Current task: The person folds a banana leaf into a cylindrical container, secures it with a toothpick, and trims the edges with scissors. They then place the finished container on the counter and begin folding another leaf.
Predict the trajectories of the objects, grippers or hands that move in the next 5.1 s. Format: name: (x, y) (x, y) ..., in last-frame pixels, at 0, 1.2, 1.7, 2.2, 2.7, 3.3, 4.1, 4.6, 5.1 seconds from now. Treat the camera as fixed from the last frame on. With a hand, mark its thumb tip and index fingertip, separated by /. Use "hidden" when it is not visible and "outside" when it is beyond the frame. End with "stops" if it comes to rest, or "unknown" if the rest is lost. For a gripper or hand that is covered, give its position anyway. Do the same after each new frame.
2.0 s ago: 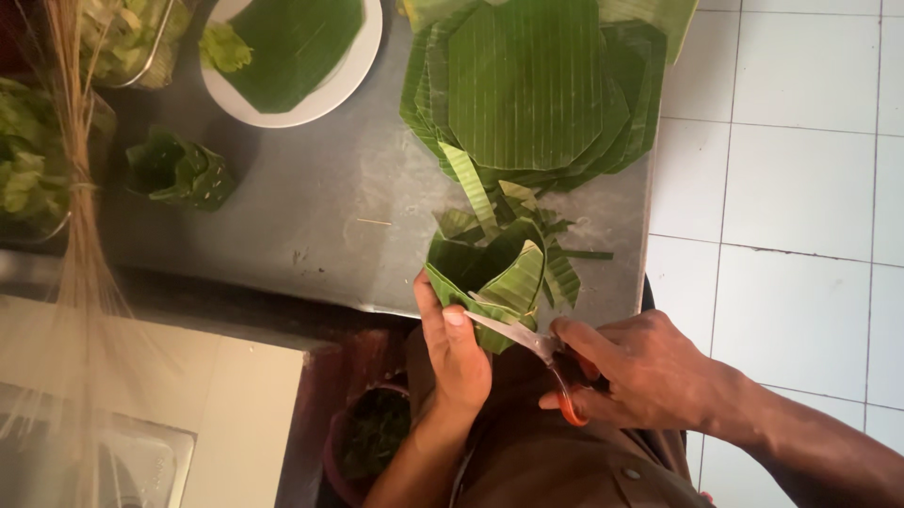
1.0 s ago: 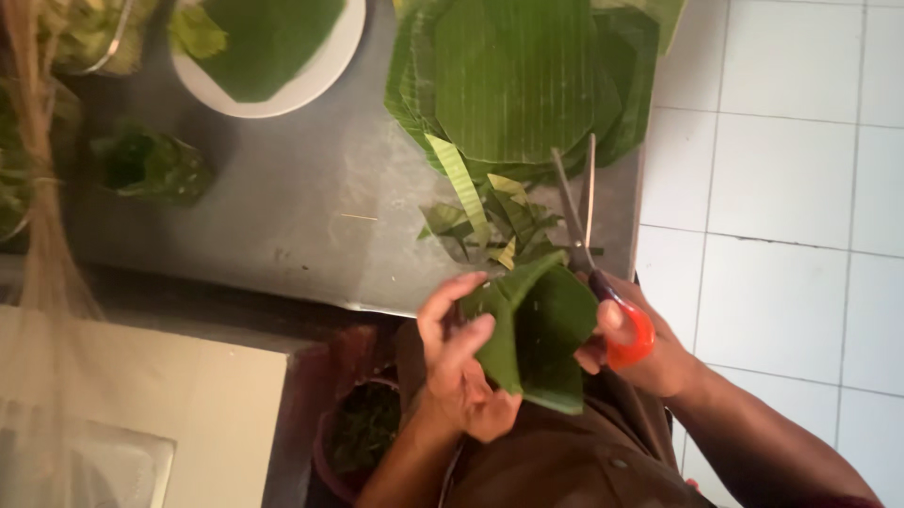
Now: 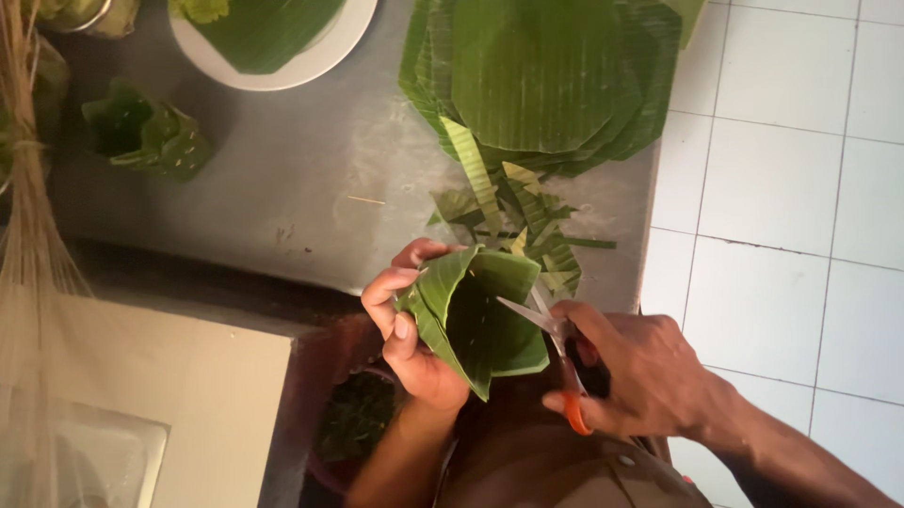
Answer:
green banana leaf cup: (475, 316) (489, 312) (472, 291) (472, 286) (478, 272) (469, 270) (472, 276) (475, 275) (472, 282)
orange-handled scissors: (557, 332) (566, 308) (570, 313) (561, 295) (567, 281) (566, 279) (555, 266) (559, 263) (553, 272)
left hand: (405, 321)/(405, 271) (417, 311)/(437, 271) (432, 346)/(416, 269) (401, 333)/(425, 262) (407, 302)/(444, 246) (392, 290)/(447, 254) (391, 271)/(459, 264) (398, 266)/(497, 274) (430, 335)/(427, 258)
right hand: (555, 398)/(558, 312) (579, 361)/(577, 288) (567, 366)/(581, 303) (570, 351)/(581, 306) (572, 345)/(587, 286) (572, 338)/(592, 294) (566, 330)/(594, 279) (568, 319)/(586, 277) (566, 339)/(591, 284)

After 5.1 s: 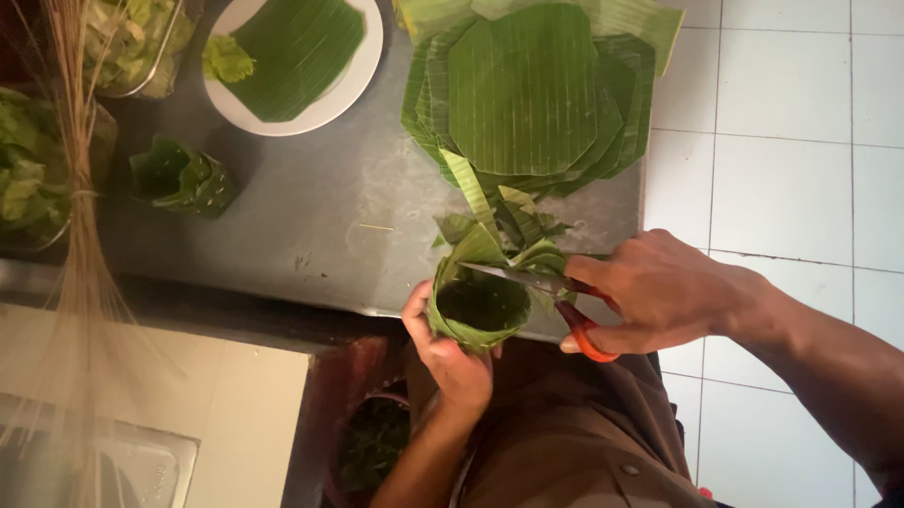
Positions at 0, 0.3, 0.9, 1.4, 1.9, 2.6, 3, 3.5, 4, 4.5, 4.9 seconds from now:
green banana leaf cup: (477, 299) (469, 299) (468, 295) (480, 305) (476, 293) (484, 305) (487, 313) (489, 321) (475, 323) (481, 322) (483, 312)
orange-handled scissors: (555, 286) (553, 284) (558, 280) (560, 281) (565, 284) (559, 286) (555, 286) (558, 284) (557, 285) (560, 285) (584, 253)
left hand: (438, 349)/(434, 279) (419, 343)/(429, 276) (403, 316)/(439, 274) (415, 307)/(485, 304) (446, 345)/(433, 276) (424, 340)/(466, 284) (419, 325)/(488, 309) (417, 312)/(505, 316) (413, 295)/(502, 305) (431, 273)/(514, 291) (427, 278)/(503, 273)
right hand: (571, 351)/(593, 297) (573, 340)/(578, 291) (570, 337)/(574, 288) (576, 341)/(583, 290) (581, 336)/(584, 288) (581, 349)/(585, 294) (579, 344)/(580, 289) (578, 343)/(571, 286) (579, 346)/(578, 292) (585, 335)/(580, 289) (591, 300)/(583, 273)

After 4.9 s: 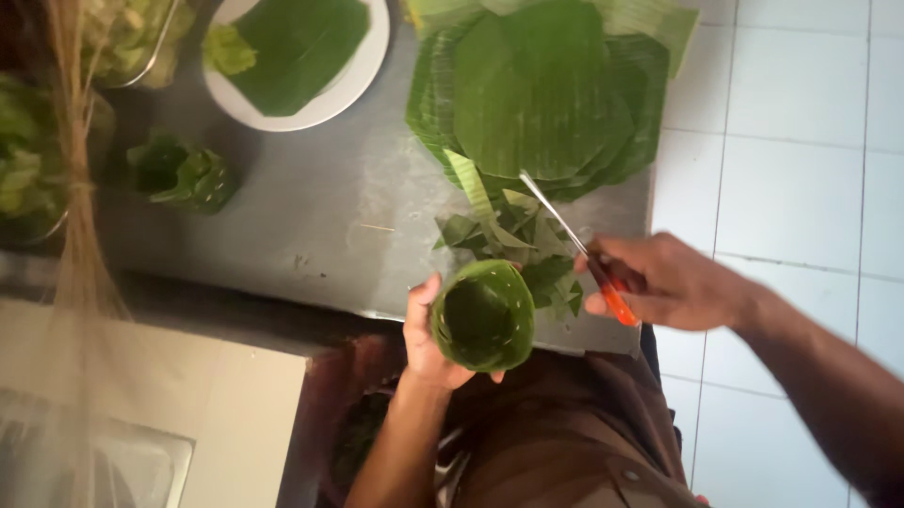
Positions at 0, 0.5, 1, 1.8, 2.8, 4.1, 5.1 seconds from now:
green banana leaf cup: (483, 316) (498, 298) (490, 316) (486, 328) (487, 315) (457, 294) (484, 330)
orange-handled scissors: (588, 258) (587, 300) (567, 294) (568, 301) (589, 342) (578, 355) (586, 371)
left hand: (427, 280)/(505, 277) (423, 267)/(481, 245) (408, 280)/(476, 263) (408, 284)/(474, 274) (429, 313)/(447, 265) (419, 344)/(397, 260) (457, 350)/(454, 293)
right hand: (593, 307)/(586, 278) (589, 366)/(579, 300) (580, 363)/(574, 271) (588, 348)/(578, 282) (603, 404)/(575, 357) (587, 412)/(564, 366) (594, 437)/(574, 381)

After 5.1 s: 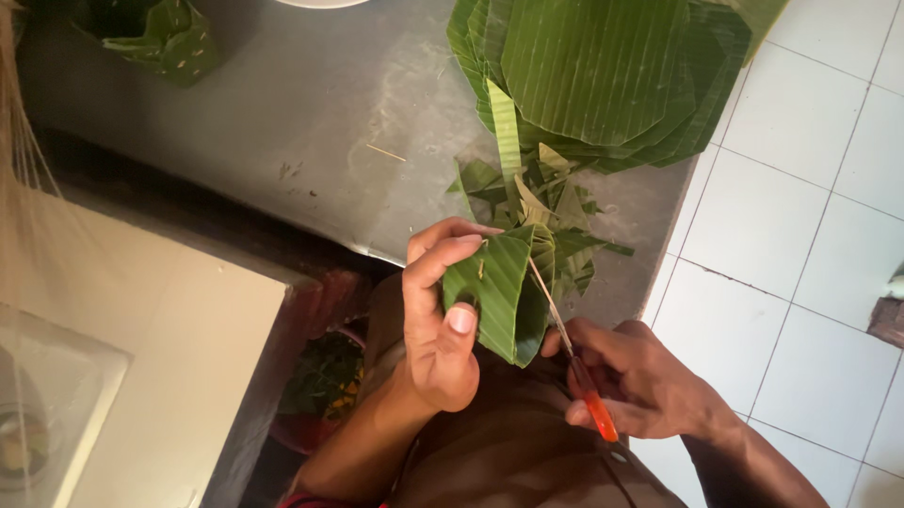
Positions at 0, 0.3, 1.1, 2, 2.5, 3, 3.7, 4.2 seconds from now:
green banana leaf cup: (496, 294) (495, 292) (500, 285) (529, 274) (526, 251) (489, 285) (498, 293) (499, 297)
orange-handled scissors: (569, 350) (568, 345) (569, 337) (576, 301) (569, 285) (578, 329) stops
left hand: (463, 309)/(468, 245) (460, 306)/(464, 245) (446, 289)/(457, 228) (472, 288)/(481, 234) (466, 259)/(481, 215) (406, 247)/(473, 228) (442, 262)/(479, 235) (442, 269)/(478, 238)
right hand: (567, 416)/(553, 357) (562, 414)/(555, 351) (564, 398)/(554, 343) (557, 362)/(548, 318) (551, 340)/(547, 292) (565, 391)/(578, 315) (564, 390)/(571, 317) (567, 392)/(575, 326)

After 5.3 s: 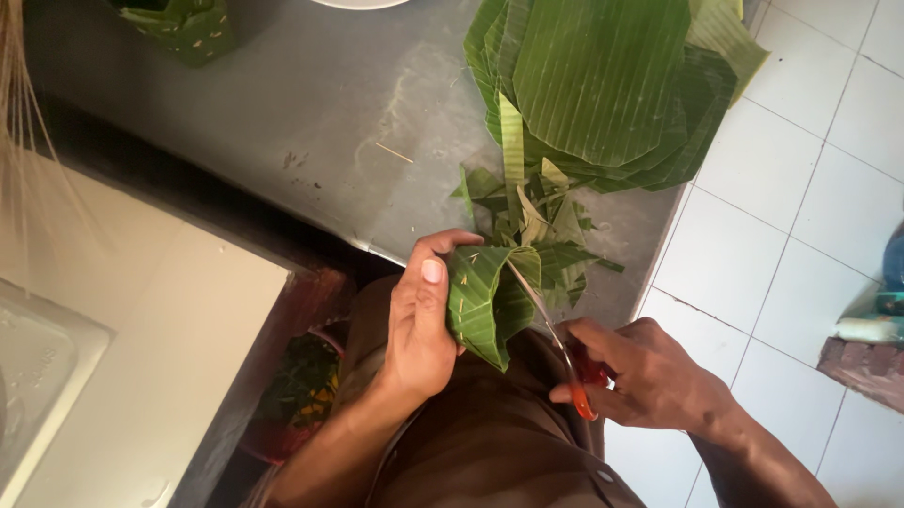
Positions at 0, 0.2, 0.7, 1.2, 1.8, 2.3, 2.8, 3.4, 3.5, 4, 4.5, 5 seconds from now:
green banana leaf cup: (490, 299) (493, 299) (524, 291) (533, 286) (501, 280) (472, 285) (479, 293) (479, 292) (478, 291) (476, 288) (488, 299) (502, 293)
orange-handled scissors: (559, 343) (560, 343) (569, 332) (570, 316) (581, 308) (567, 341) (548, 347) (547, 338) (547, 335) (549, 330) (552, 341) (558, 334)
left hand: (431, 260)/(475, 244) (430, 251)/(484, 239) (448, 244)/(512, 236) (456, 255)/(526, 244) (435, 257)/(498, 235) (399, 249)/(460, 234) (412, 262)/(468, 243) (411, 254)/(469, 243) (407, 253)/(467, 242) (401, 251)/(465, 238) (421, 256)/(480, 251) (428, 238)/(499, 248)
right hand: (558, 397)/(564, 342) (555, 400)/(561, 354) (553, 387)/(548, 318) (540, 369)/(537, 303) (569, 357)/(554, 325) (556, 392)/(571, 347) (537, 402)/(552, 337) (538, 399)/(557, 348) (542, 399)/(559, 348) (547, 390)/(560, 339) (548, 392)/(563, 348) (553, 394)/(550, 337)

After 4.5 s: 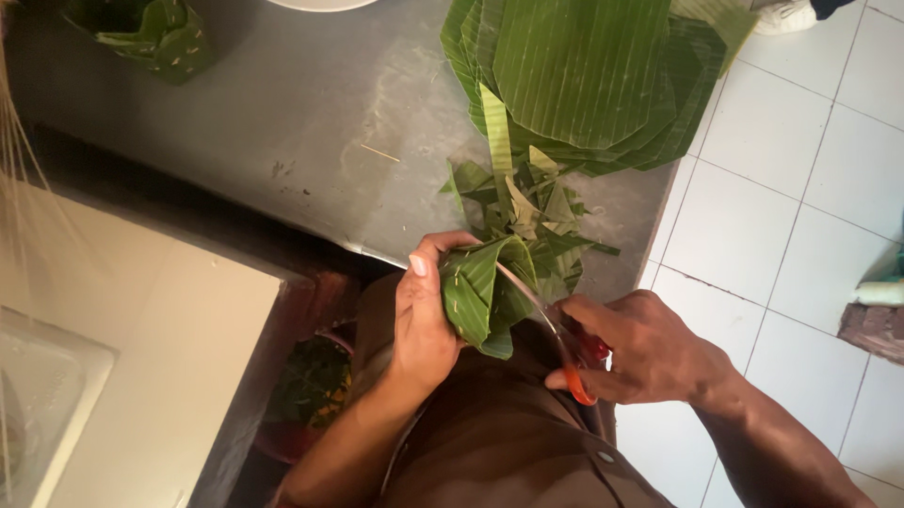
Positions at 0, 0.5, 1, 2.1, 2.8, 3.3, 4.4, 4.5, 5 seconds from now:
green banana leaf cup: (486, 292) (499, 286) (511, 274) (500, 256) (455, 277) (474, 283) (476, 283) (476, 283) (484, 292)
orange-handled scissors: (555, 329) (561, 321) (566, 314) (547, 286) (584, 317) (554, 328) stops
left hand: (414, 254)/(475, 245) (421, 236)/(494, 241) (435, 224)/(503, 235) (417, 222)/(487, 218) (381, 232)/(479, 235) (410, 263)/(465, 244) (404, 257)/(474, 252) (403, 258)/(475, 255) (406, 261)/(481, 262)
right hand: (554, 380)/(567, 335) (559, 382)/(553, 325) (559, 377)/(572, 339) (534, 343)/(545, 303) (577, 376)/(584, 323) (550, 387)/(563, 331) (549, 382)/(561, 331) (551, 384)/(562, 328) (557, 379)/(567, 336)

